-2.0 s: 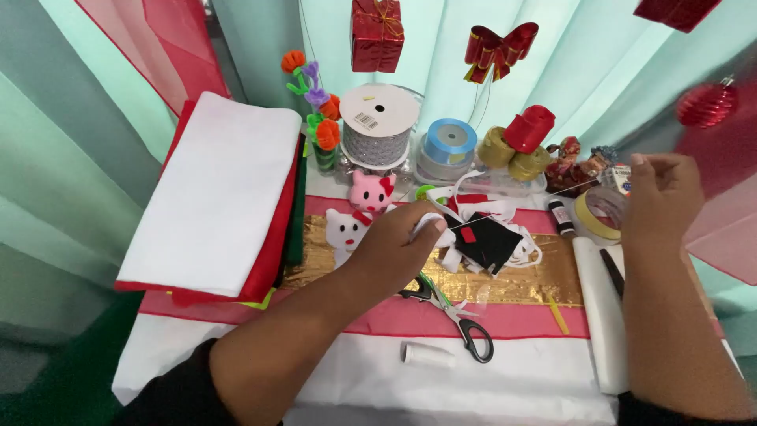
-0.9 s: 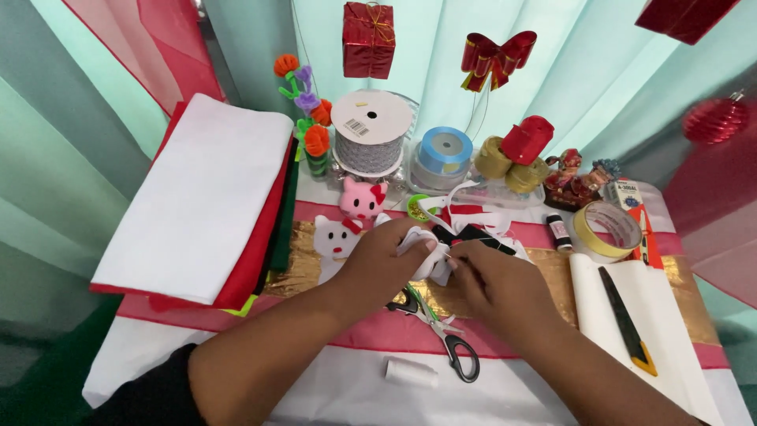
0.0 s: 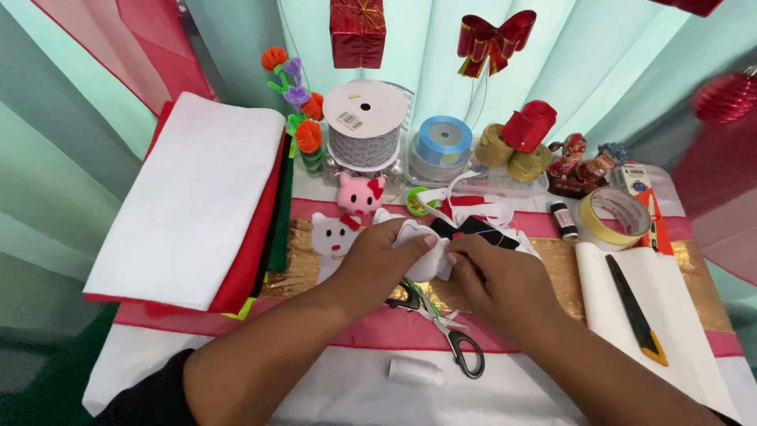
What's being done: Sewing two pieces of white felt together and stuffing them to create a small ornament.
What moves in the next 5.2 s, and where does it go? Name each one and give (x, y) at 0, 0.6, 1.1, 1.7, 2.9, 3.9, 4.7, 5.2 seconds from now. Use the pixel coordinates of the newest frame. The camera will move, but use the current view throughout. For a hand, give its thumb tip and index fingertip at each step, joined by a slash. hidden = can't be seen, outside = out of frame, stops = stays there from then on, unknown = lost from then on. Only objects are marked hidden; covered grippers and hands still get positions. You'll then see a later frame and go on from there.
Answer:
white felt cat cutouts: (423, 251) (426, 252) (434, 254) (432, 253) (440, 265) (408, 244) (420, 250) (425, 253)
sewing needle with white thread: hidden hidden hidden (454, 262) (473, 243) (650, 181) (460, 250) (455, 253)
left hand: (430, 237)/(432, 241) (432, 239)/(437, 239) (444, 249)/(451, 246) (434, 255)/(444, 251) (439, 262)/(455, 256) (411, 242)/(418, 229) (430, 248)/(438, 230) (435, 249)/(441, 223)
right hand: (461, 257)/(451, 251) (462, 258)/(449, 251) (458, 260)/(450, 263) (452, 262)/(449, 269) (491, 232)/(489, 232) (662, 170)/(666, 163) (460, 254)/(458, 235) (455, 251)/(453, 238)

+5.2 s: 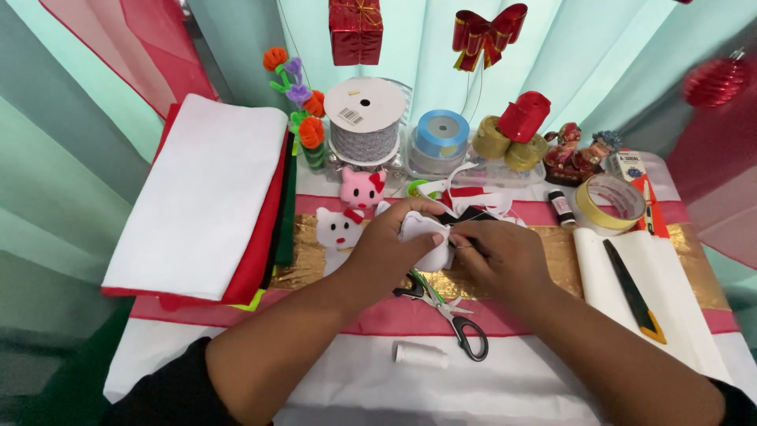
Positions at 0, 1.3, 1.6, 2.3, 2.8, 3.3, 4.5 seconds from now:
white felt cat cutouts: (426, 241) (413, 233) (413, 235) (425, 239) (432, 246) stops
sewing needle with white thread: (454, 241) (590, 156) (632, 154) (536, 201) (464, 236) (462, 233) (456, 239)
left hand: (434, 236)/(440, 211) (420, 226)/(433, 227) (417, 226)/(434, 226) (422, 228)/(434, 210) (433, 231)/(437, 228) (433, 231)/(443, 227) (436, 228)/(449, 229)
right hand: (454, 239)/(452, 227) (604, 156)/(587, 154) (640, 155)/(618, 147) (511, 199)/(498, 182) (473, 234)/(466, 225) (474, 234)/(462, 225) (476, 243)/(462, 235)

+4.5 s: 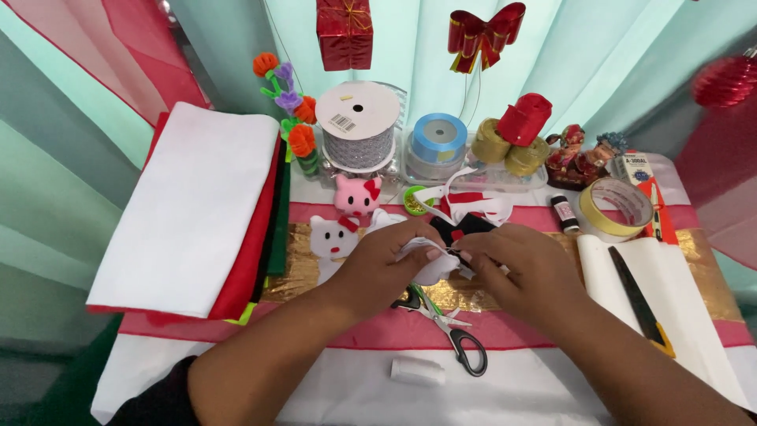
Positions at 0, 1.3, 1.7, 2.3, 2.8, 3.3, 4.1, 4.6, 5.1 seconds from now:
white felt cat cutouts: (429, 259) (433, 266) (433, 270) (440, 274) (428, 259) (418, 250) (431, 258) stops
sewing needle with white thread: (453, 250) (453, 256) (454, 255) (455, 254) (615, 158) (697, 139) (456, 256) hidden hidden
left hand: (432, 240)/(445, 240) (434, 248)/(444, 248) (435, 249)/(444, 247) (441, 255)/(449, 251) (426, 239)/(431, 240) (411, 229)/(418, 232) (427, 232)/(436, 229) (430, 236)/(444, 234) (433, 235)/(446, 235)
right hand: (474, 255)/(459, 246) (469, 253)/(452, 249) (455, 261)/(439, 245) (456, 264)/(460, 255) (628, 152)/(641, 160) (701, 134)/(722, 134) (464, 259)/(453, 253) stops

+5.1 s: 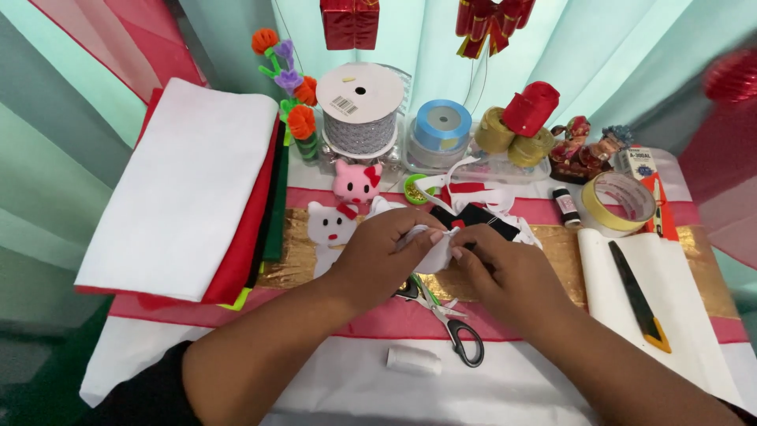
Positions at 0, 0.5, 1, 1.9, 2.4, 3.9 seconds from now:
sewing needle with white thread: hidden hidden (448, 246) (460, 246) (461, 241) (720, 148)
left hand: (434, 222)/(447, 223) (434, 236)/(446, 228) (433, 239)/(443, 236) (440, 249)/(444, 216) (441, 241)/(448, 229) (410, 255)/(452, 224)
right hand: (467, 253)/(452, 245) (465, 254)/(450, 247) (453, 259)/(442, 256) (467, 246)/(463, 240) (468, 242)/(462, 239) (737, 169)/(720, 152)

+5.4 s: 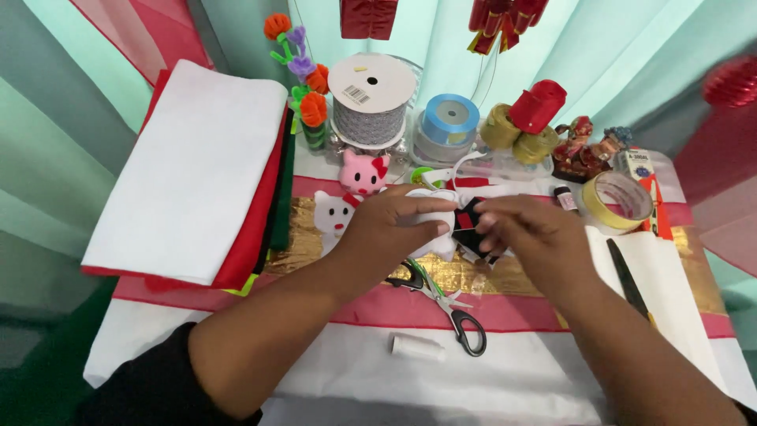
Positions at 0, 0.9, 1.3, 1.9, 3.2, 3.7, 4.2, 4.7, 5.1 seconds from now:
sewing needle with white thread: (477, 218) (456, 236) (456, 237) hidden (715, 133) (748, 128) (612, 177) (453, 234) (452, 247)
left hand: (442, 223)/(455, 199) (450, 222)/(453, 197) (447, 226)/(454, 202) (445, 230)/(456, 207) (431, 222)/(443, 199) (425, 225)/(441, 202) (432, 222)/(447, 197) (437, 222)/(451, 197) (439, 227)/(453, 205)
right hand: (490, 218)/(483, 207) (474, 235)/(455, 228) (464, 242)/(445, 237) (460, 242)/(453, 228) (736, 133)/(726, 134) (731, 160)/(728, 148) (614, 164)/(612, 175) (458, 240)/(455, 233) (452, 249)/(446, 249)

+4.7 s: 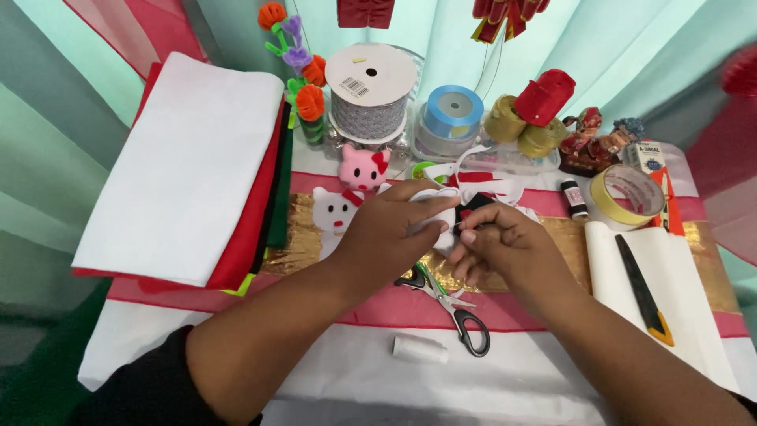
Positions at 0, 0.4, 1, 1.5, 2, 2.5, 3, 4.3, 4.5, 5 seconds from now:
white felt cat cutouts: (436, 219) (442, 222) (446, 222) (450, 220) (440, 223) (441, 218) (442, 219) (439, 222) (446, 232) (440, 227)
sewing needle with white thread: (459, 231) (457, 244) (459, 251) (461, 236) (462, 239) (469, 230) (467, 223) (473, 210) (474, 222) (479, 223)
left hand: (442, 219)/(456, 194) (444, 224)/(458, 202) (448, 226)/(463, 205) (449, 229)/(468, 213) (441, 219)/(460, 197) (430, 220)/(459, 183) (428, 221)/(461, 186) (429, 226)/(456, 194) (436, 235)/(465, 209) (430, 231)/(458, 205)
right hand: (464, 237)/(460, 230) (458, 246)/(451, 246) (461, 244)/(452, 247) (464, 245)/(455, 246) (476, 221)/(465, 235) (478, 236)/(481, 207) (461, 261)/(480, 193) (494, 214)/(480, 200) (479, 230)/(466, 223) (491, 217)/(488, 215)

